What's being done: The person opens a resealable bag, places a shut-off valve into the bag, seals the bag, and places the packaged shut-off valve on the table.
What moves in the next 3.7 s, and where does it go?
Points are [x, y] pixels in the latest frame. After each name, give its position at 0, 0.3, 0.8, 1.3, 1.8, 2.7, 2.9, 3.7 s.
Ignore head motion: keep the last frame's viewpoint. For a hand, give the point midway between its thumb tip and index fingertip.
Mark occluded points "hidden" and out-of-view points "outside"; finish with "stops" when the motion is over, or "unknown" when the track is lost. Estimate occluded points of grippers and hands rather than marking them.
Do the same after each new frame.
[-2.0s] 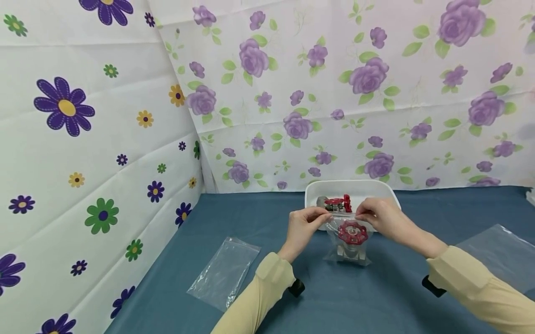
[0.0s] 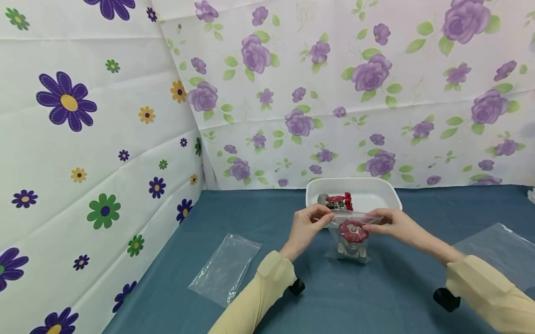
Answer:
silver valve with large red handwheel: [353, 240] [352, 240] [352, 240] [353, 240] [357, 251] [346, 262] [343, 261] [326, 265]
clear resealable bag: [350, 238] [350, 239] [350, 239] [351, 239] [355, 247] [345, 257] [341, 256] [325, 257]
left hand: [327, 213] [333, 216] [336, 221] [338, 219] [340, 225] [330, 230] [327, 229] [312, 230]
right hand: [358, 221] [359, 227] [357, 222] [357, 221] [357, 227] [346, 234] [344, 234] [381, 212]

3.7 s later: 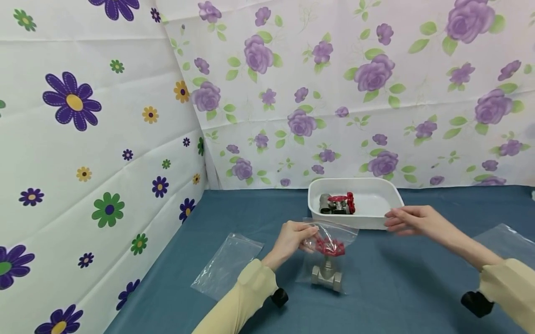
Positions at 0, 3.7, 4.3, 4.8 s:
silver valve with large red handwheel: [329, 264] [302, 258] stops
clear resealable bag: [327, 257] [302, 251] [302, 252] [305, 255]
clear resealable bag: [507, 245] hidden hidden [460, 211]
left hand: [314, 229] [290, 234] [286, 221] [284, 205]

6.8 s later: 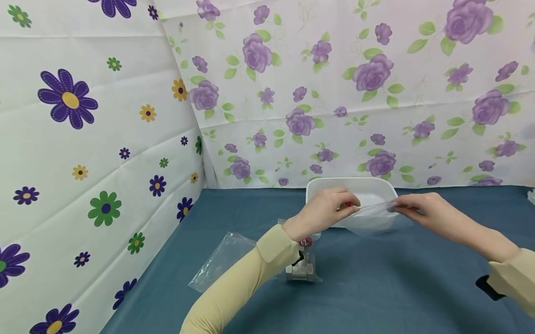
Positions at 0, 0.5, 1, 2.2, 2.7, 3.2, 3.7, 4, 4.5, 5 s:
clear resealable bag: [370, 216] [368, 217] [368, 213] [366, 223] [369, 233] [381, 231] [382, 229] [380, 230] [378, 238] [375, 243]
left hand: [353, 208] [355, 212] [351, 211] [353, 214] [348, 216] [359, 214] [366, 211] [367, 209] [369, 209] [368, 214]
right hand: [387, 209] [385, 209] [378, 200] [370, 209] [381, 203] [379, 196] [377, 196] [370, 197] [369, 195] [361, 197]

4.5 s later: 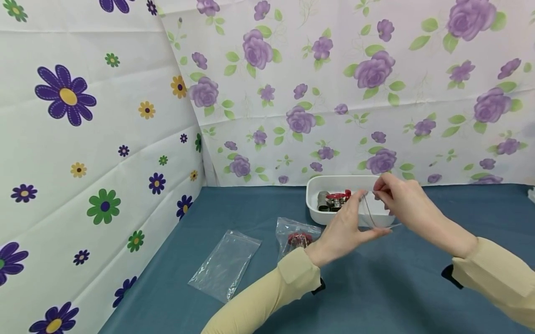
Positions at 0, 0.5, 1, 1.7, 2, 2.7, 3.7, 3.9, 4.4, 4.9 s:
clear resealable bag: [379, 237] [376, 241] [367, 250] [365, 257] [363, 258] [348, 250] [346, 249] [346, 248] [349, 244] [357, 241]
black valve with red handwheel: [331, 206] [331, 206] [331, 206] [331, 206] [331, 206] [336, 205] [336, 201] [342, 200] [355, 189] [369, 174]
left hand: [370, 208] [369, 212] [358, 215] [353, 226] [351, 227] [336, 217] [335, 217] [336, 219] [340, 216] [349, 212]
right hand: [370, 193] [362, 195] [360, 186] [346, 187] [335, 187] [322, 202] [325, 202] [329, 196] [345, 179] [361, 163]

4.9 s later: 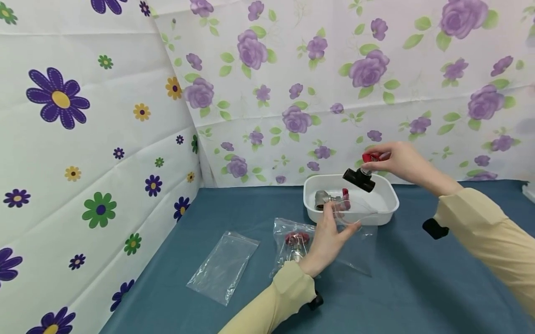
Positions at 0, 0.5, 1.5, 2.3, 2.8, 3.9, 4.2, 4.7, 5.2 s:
black valve with red handwheel: [362, 173] [354, 181] [361, 203] [359, 231] [361, 248] [358, 259] stops
left hand: [345, 211] [347, 209] [349, 209] [354, 217] [356, 223] [357, 231] [357, 232] [353, 226] [352, 219]
right hand: [357, 162] [353, 164] [350, 189] [347, 216] [350, 227] unknown

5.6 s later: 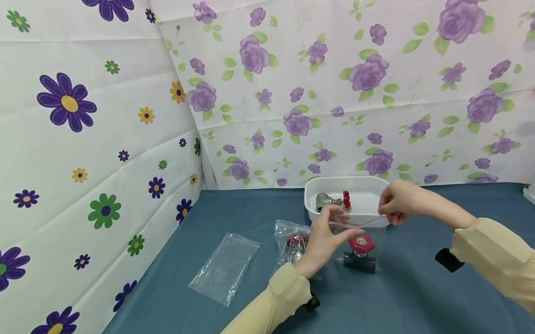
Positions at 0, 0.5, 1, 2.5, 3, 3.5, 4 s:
left hand: [347, 220] [334, 217] stops
right hand: [373, 212] [370, 211] [371, 217] [365, 215] [341, 219] [341, 218] [345, 220]

